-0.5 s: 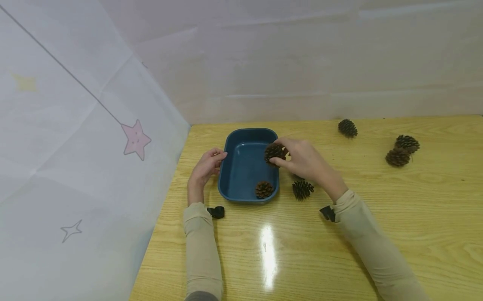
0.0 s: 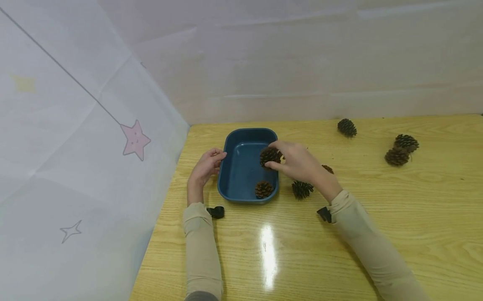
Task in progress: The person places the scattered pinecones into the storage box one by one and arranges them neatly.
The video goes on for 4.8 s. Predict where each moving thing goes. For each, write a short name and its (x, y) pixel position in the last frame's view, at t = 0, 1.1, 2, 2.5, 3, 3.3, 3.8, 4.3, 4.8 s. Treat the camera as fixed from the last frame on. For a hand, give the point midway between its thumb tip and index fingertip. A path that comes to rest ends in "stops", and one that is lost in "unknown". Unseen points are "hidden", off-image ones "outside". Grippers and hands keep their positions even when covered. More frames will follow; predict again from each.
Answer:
dark brown pinecone: (270, 158) (267, 162) (266, 164) (266, 166) (266, 167) (266, 170) stops
right hand: (261, 156) (257, 162) (256, 162) (256, 164) (256, 167) (256, 170) (258, 171) (259, 164) (284, 142)

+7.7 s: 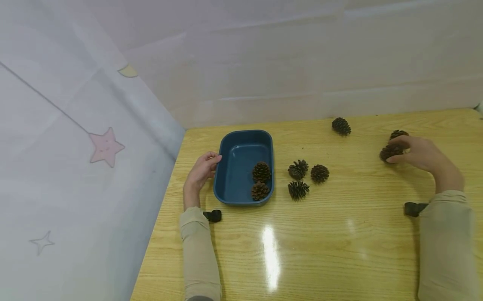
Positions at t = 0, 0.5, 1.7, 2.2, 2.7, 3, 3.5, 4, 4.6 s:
brown pinecone: (391, 153) (392, 153) (392, 149) (395, 147) (393, 146) (393, 145) (391, 144) (385, 141) (372, 137)
right hand: (383, 151) (382, 150) (382, 146) (385, 142) (383, 142) (384, 140) (382, 138) (375, 136) (362, 133)

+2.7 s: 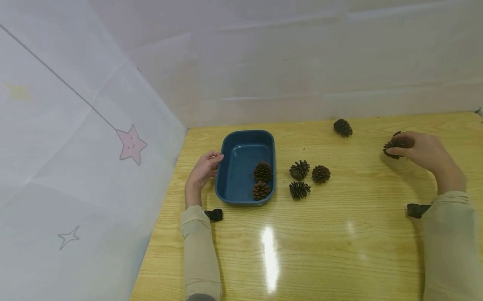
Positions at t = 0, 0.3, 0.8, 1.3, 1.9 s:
brown pinecone: (395, 148) (395, 147) (393, 146) (387, 142) (374, 139)
right hand: (385, 143) (386, 141) (384, 139) (377, 137) (364, 134)

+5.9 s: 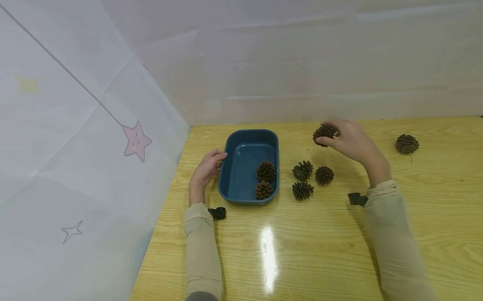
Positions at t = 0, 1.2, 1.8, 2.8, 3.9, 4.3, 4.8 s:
brown pinecone: (324, 136) (312, 139) (307, 140) (299, 142) (290, 143) (287, 144) (283, 146)
right hand: (312, 132) (301, 136) (296, 137) (287, 141) (279, 143) (276, 145) (272, 146)

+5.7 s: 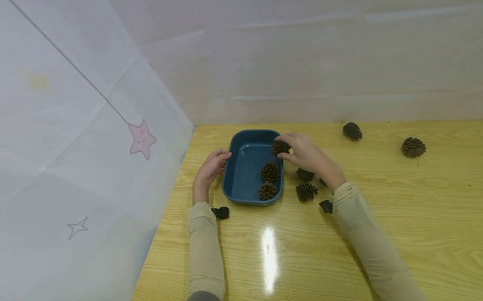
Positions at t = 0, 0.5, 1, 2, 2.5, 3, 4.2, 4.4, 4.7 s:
brown pinecone: (281, 149) (278, 151) (274, 152) (272, 153) (272, 152) (272, 153) (271, 156) stops
right hand: (270, 148) (267, 150) (264, 152) (260, 153) (261, 152) (261, 152) (261, 156) stops

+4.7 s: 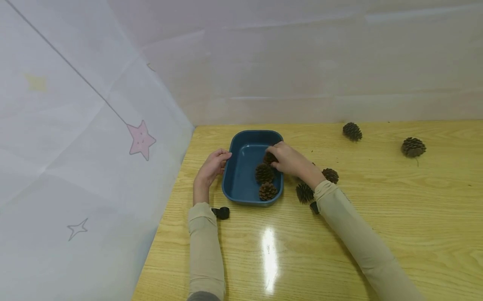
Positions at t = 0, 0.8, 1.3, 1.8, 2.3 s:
right hand: (262, 158) (273, 151) (289, 147) (305, 140) (331, 132)

